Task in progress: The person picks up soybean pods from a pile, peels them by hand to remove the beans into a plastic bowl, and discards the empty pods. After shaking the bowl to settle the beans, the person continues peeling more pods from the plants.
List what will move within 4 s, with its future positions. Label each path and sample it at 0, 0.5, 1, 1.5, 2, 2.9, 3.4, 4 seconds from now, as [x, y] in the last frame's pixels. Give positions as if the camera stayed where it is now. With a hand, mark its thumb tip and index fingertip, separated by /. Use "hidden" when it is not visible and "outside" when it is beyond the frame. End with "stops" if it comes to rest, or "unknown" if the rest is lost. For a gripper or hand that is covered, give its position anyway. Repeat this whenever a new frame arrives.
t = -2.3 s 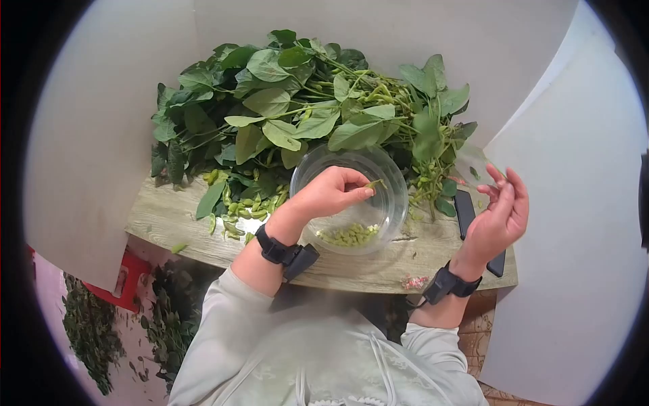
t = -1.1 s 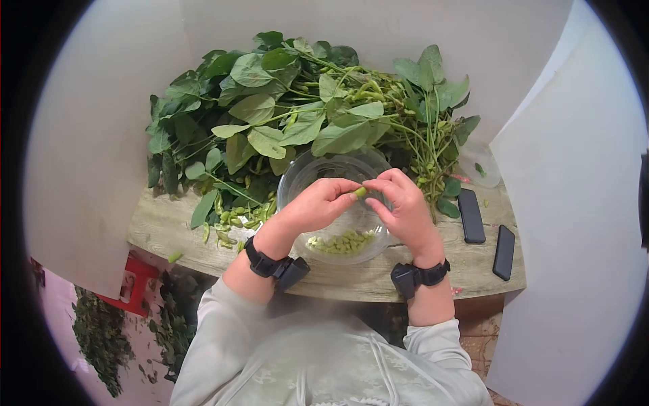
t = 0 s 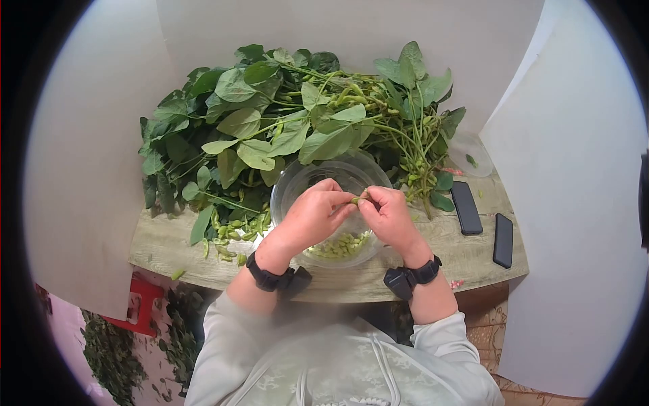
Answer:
green soybean pod: [355, 200] [357, 201] [357, 204] [359, 204] [350, 203] [347, 183] [343, 192] [351, 196]
left hand: [350, 210]/[353, 201] [349, 210]/[350, 203] [348, 213]/[352, 205] [352, 210]/[354, 208] [347, 199]/[340, 209] [343, 194]/[345, 191] [338, 198]/[345, 199] [343, 199]/[347, 195]
right hand: [361, 202]/[368, 206] [360, 204]/[362, 208] [359, 207]/[365, 208] [360, 208]/[364, 208] [358, 210]/[362, 207] [342, 215]/[351, 204] [346, 210]/[357, 207] [352, 202]/[359, 206]

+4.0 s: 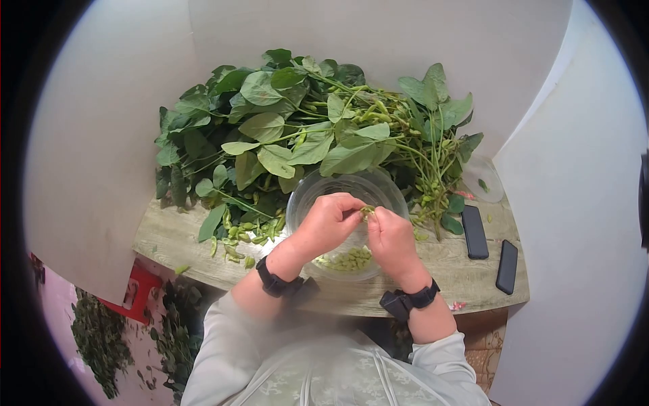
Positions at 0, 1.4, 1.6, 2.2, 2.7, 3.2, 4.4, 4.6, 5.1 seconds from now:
green soybean pod: [367, 211] [364, 209] [365, 211] [348, 194] [329, 179] hidden hidden hidden hidden
leafy soybean stalk with pods: [434, 167] [434, 167] [434, 167] [434, 167] [434, 167] [442, 172] [454, 181] [452, 180] [446, 178]
left hand: [359, 214]/[363, 210] [366, 216]/[358, 222] [367, 218]/[361, 223] [351, 196]/[339, 205] [333, 176]/[327, 182] [256, 196]/[247, 191] [442, 238]/[435, 226] [439, 236]/[433, 238] [439, 240]/[436, 245]
right hand: [369, 217]/[374, 223] [365, 226]/[365, 234] [369, 228]/[365, 232] [370, 223]/[370, 215] [440, 186]/[453, 181] [445, 185]/[449, 189] [461, 190]/[462, 206] [458, 190]/[459, 203] [455, 193]/[458, 208]

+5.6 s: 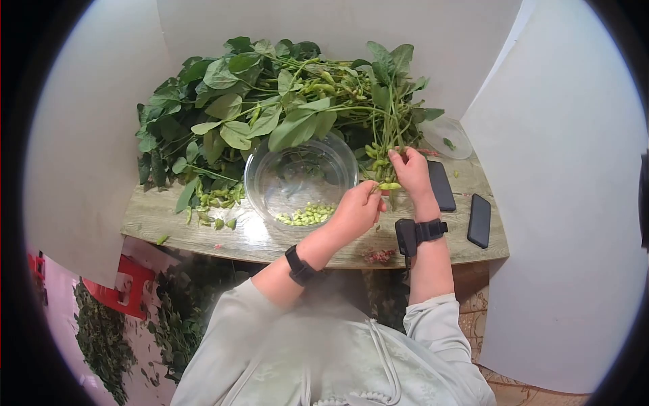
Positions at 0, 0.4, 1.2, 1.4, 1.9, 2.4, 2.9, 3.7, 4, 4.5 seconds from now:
pair of green soybean pods: [387, 187] [350, 170] [316, 163] [319, 164] [310, 164] [314, 170] [323, 168] [329, 169] [339, 164] [333, 166]
left hand: [380, 191]/[386, 197] [350, 181]/[356, 180] [312, 170]/[319, 171] [314, 167]/[321, 161] [304, 160]/[307, 163] [319, 171]/[321, 175] [323, 177]/[322, 173] [326, 177]/[328, 168] [330, 176]/[335, 170] [325, 176]/[325, 175]
right hand: [389, 152]/[396, 156] [367, 165]/[367, 159] [336, 169]/[335, 163] [339, 170]/[338, 163] [329, 174]/[331, 169] [329, 175]/[328, 168] [333, 170]/[338, 173] [334, 170]/[341, 175] [339, 168]/[344, 173] [336, 173]/[342, 178]

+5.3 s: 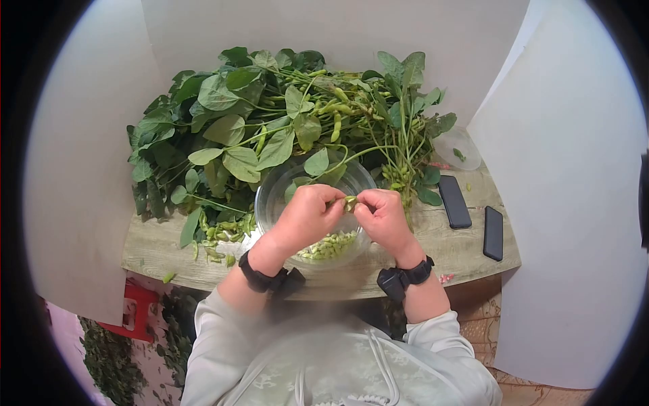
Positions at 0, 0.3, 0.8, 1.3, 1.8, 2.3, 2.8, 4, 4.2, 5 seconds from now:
pair of green soybean pods: [349, 202] [346, 206] [342, 198] [341, 199] [337, 205] [341, 195] [340, 190] [334, 192] stops
left hand: [340, 202]/[343, 201] [339, 200]/[341, 207] [332, 199]/[331, 194] [328, 198]/[330, 193] [328, 205]/[326, 203] [332, 193]/[336, 188] [328, 193]/[335, 187] [318, 167]/[330, 180] [306, 163]/[318, 168] [339, 189]/[336, 187]
right hand: [359, 206]/[360, 209] [356, 209]/[354, 211] [337, 206]/[350, 197] [338, 207]/[346, 200] [346, 206]/[344, 199] [337, 212]/[345, 202] [346, 201]/[347, 195] [339, 207]/[347, 200] [346, 202]/[351, 197] [351, 199]/[349, 193]

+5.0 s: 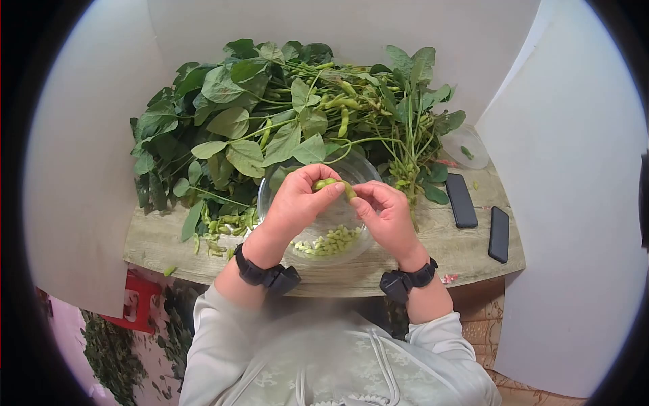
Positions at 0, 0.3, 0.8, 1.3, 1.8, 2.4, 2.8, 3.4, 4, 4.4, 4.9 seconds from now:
pair of green soybean pods: [336, 186] [340, 190] [335, 190] [334, 193] [346, 189] [339, 191] [340, 191] [343, 191] [350, 193] [352, 196] [356, 200]
left hand: [342, 187]/[339, 185] [350, 195]/[346, 194] [336, 200]/[335, 204] [331, 204]/[333, 206] [342, 198]/[340, 200] [343, 199]/[342, 195] [338, 197]/[343, 194] [347, 188]/[348, 185] [348, 194]/[345, 194] [349, 198]/[346, 199] [350, 202]/[348, 199]
right hand: [354, 198]/[352, 193] [358, 197]/[361, 191] [349, 208]/[349, 200] [342, 211]/[348, 210] [352, 205]/[360, 202] [352, 203]/[358, 206] [349, 204]/[353, 204] [350, 202]/[356, 200] [360, 192]/[357, 193] [360, 196]/[356, 196] [363, 200]/[362, 200]

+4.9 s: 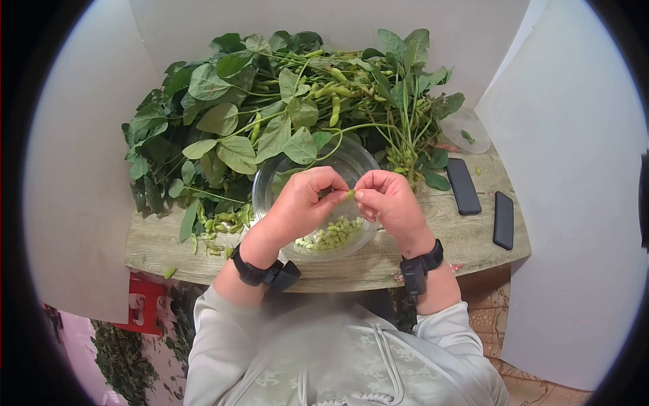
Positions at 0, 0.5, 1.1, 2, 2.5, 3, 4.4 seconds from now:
pair of green soybean pods: [350, 193] [350, 186] [344, 187] [344, 192] [346, 195] [340, 188] [340, 183]
left hand: [344, 195]/[342, 192] [346, 191]/[346, 184] [340, 192]/[338, 188] [340, 199]/[337, 196] [339, 199]/[339, 196] [336, 194]/[333, 188] [332, 176]/[332, 180]
right hand: [357, 193]/[356, 193] [357, 186]/[358, 187] [351, 187]/[351, 185] [344, 193]/[350, 189] [347, 195]/[349, 191] [348, 188]/[347, 185] [354, 188]/[353, 185]

